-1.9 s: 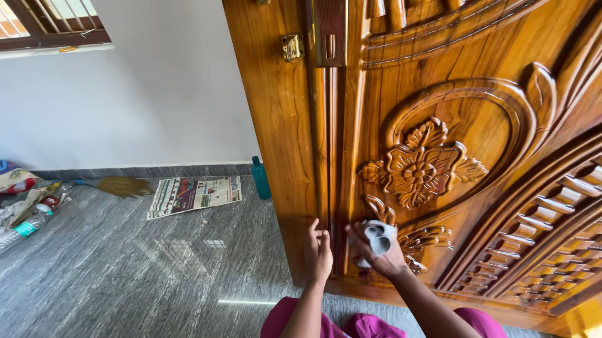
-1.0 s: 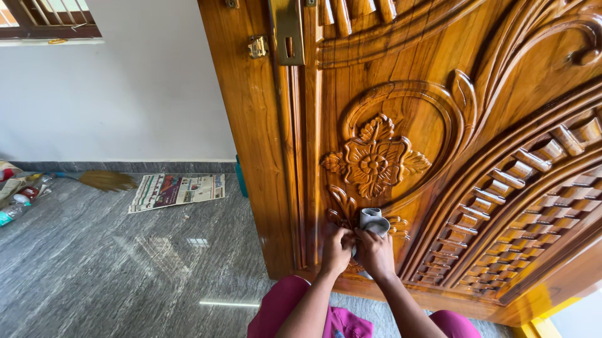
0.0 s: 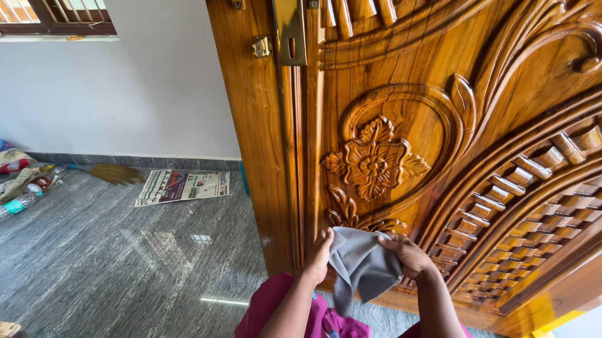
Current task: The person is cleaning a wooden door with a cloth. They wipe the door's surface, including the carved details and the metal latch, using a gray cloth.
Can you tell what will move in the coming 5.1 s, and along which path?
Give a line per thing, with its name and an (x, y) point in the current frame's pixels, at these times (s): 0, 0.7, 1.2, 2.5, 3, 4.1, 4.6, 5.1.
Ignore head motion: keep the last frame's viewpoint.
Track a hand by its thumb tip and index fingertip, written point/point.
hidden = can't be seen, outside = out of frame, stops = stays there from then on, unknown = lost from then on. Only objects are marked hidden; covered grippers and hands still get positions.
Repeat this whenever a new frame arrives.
gray cloth: (362, 265) (357, 255) (336, 247) (344, 238) (329, 260) (379, 219) (351, 91) (290, 198)
left hand: (334, 232)/(335, 228) (341, 239)/(340, 223) (320, 229)/(309, 216) (318, 225)/(312, 224) (312, 223)/(309, 222) (338, 235)/(340, 234) (286, 208)/(279, 201) (263, 211)/(270, 209)
right hand: (379, 238)/(374, 242) (380, 221)/(366, 224) (365, 234)/(365, 221) (383, 240)/(386, 234) (361, 278)/(330, 252) (399, 215)/(394, 211) (332, 126)/(330, 109) (291, 222)/(275, 206)

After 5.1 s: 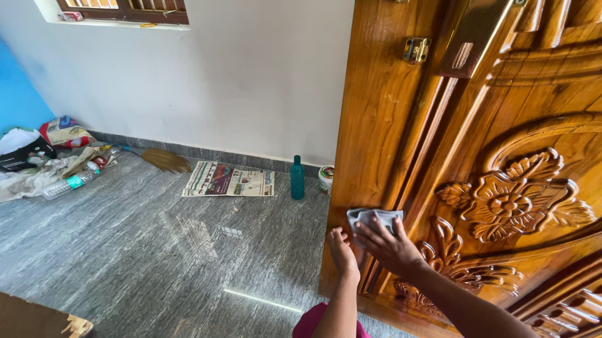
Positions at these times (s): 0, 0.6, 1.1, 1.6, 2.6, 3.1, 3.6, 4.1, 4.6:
gray cloth: (373, 223) (351, 137) (345, 259) (374, 278) (450, 233) outside outside (579, 53) outside
left hand: (336, 231)/(339, 228) (326, 233)/(331, 233) (306, 232)/(310, 229) (316, 230)/(324, 226) (390, 249)/(388, 240) (492, 185)/(487, 153) (507, 137)/(515, 99) (503, 147)/(501, 117) (501, 146)/(506, 112)
right hand: (372, 252)/(355, 230) (329, 181)/(321, 156) (346, 288)/(339, 271) (388, 301)/(367, 282) (449, 271)/(425, 240) (571, 151)/(584, 96) outside (491, 114)/(492, 64) outside

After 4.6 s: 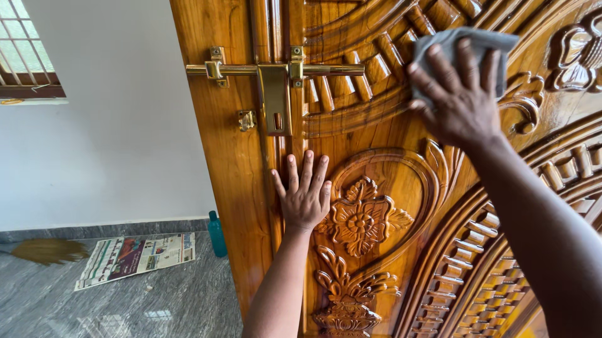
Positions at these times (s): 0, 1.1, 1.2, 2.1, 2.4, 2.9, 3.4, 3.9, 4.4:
gray cloth: (461, 61) (525, 105) (542, 117) (421, 251) (409, 185) (407, 179) (401, 254) (404, 252) (352, 264)
left hand: (327, 181)/(324, 156) (333, 182)/(323, 156) (333, 184)/(323, 158) (337, 193)/(322, 169) stops
right hand: (411, 104)/(415, 61) (464, 130)/(481, 97) (483, 132)/(507, 100) (392, 251)/(413, 235) (374, 198)/(383, 175) (373, 193)/(383, 168) (373, 268)/(386, 244) (375, 265)/(384, 243) (334, 286)/(330, 265)

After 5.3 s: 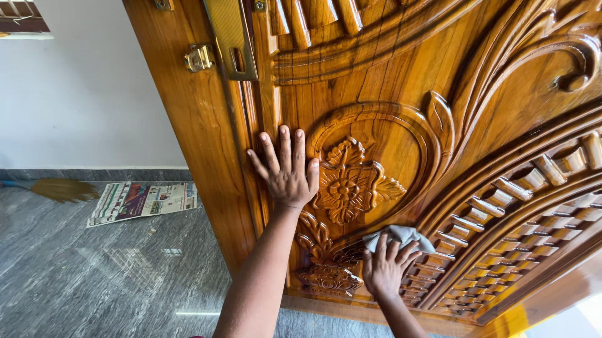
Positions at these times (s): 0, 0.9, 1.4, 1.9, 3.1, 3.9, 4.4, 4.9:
gray cloth: (399, 239) (342, 217) (317, 238) (412, 223) (337, 224) (392, 220) (313, 234) (390, 221)
right hand: (368, 251)/(386, 230) (318, 242)/(320, 215) (298, 273)/(292, 242) (372, 235)/(393, 217) (326, 251)/(320, 219) (364, 231)/(374, 211) (294, 263)/(284, 238) (381, 240)/(379, 221)

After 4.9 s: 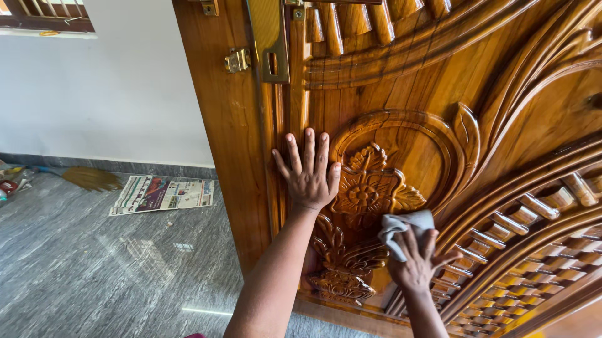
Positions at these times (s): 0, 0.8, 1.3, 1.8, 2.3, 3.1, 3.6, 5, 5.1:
gray cloth: (405, 231) (335, 235) (336, 250) (495, 255) (396, 252) (470, 244) (451, 293) outside outside
left hand: (335, 163)/(323, 134) (334, 162)/(321, 134) (334, 163)/(322, 134) (336, 162)/(323, 134) (335, 162)/(322, 133) (337, 163)/(323, 134) (336, 165)/(322, 137) (339, 176)/(319, 149) (339, 175)/(319, 149)
right hand: (395, 249)/(394, 230) (323, 263)/(312, 234) (341, 279)/(328, 256) (458, 258)/(463, 239) (370, 263)/(368, 240) (436, 261)/(439, 238) (428, 311)/(431, 287) outside outside

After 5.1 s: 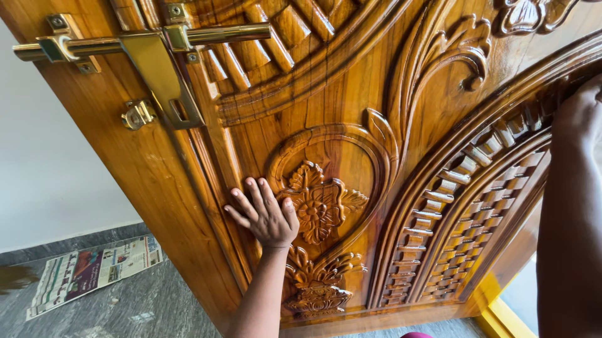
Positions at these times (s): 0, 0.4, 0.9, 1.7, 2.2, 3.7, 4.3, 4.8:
gray cloth: (574, 79) (503, 85) (376, 151) (541, 117) (415, 242) (375, 245) (423, 233) (415, 261)
right hand: (591, 68)/(594, 61) (449, 101)/(469, 61) (373, 181)/(344, 173) (494, 129)/(518, 100) (378, 254)/(399, 238) (352, 269)/(361, 247) (392, 239)/(411, 230) (392, 255)/(412, 256)

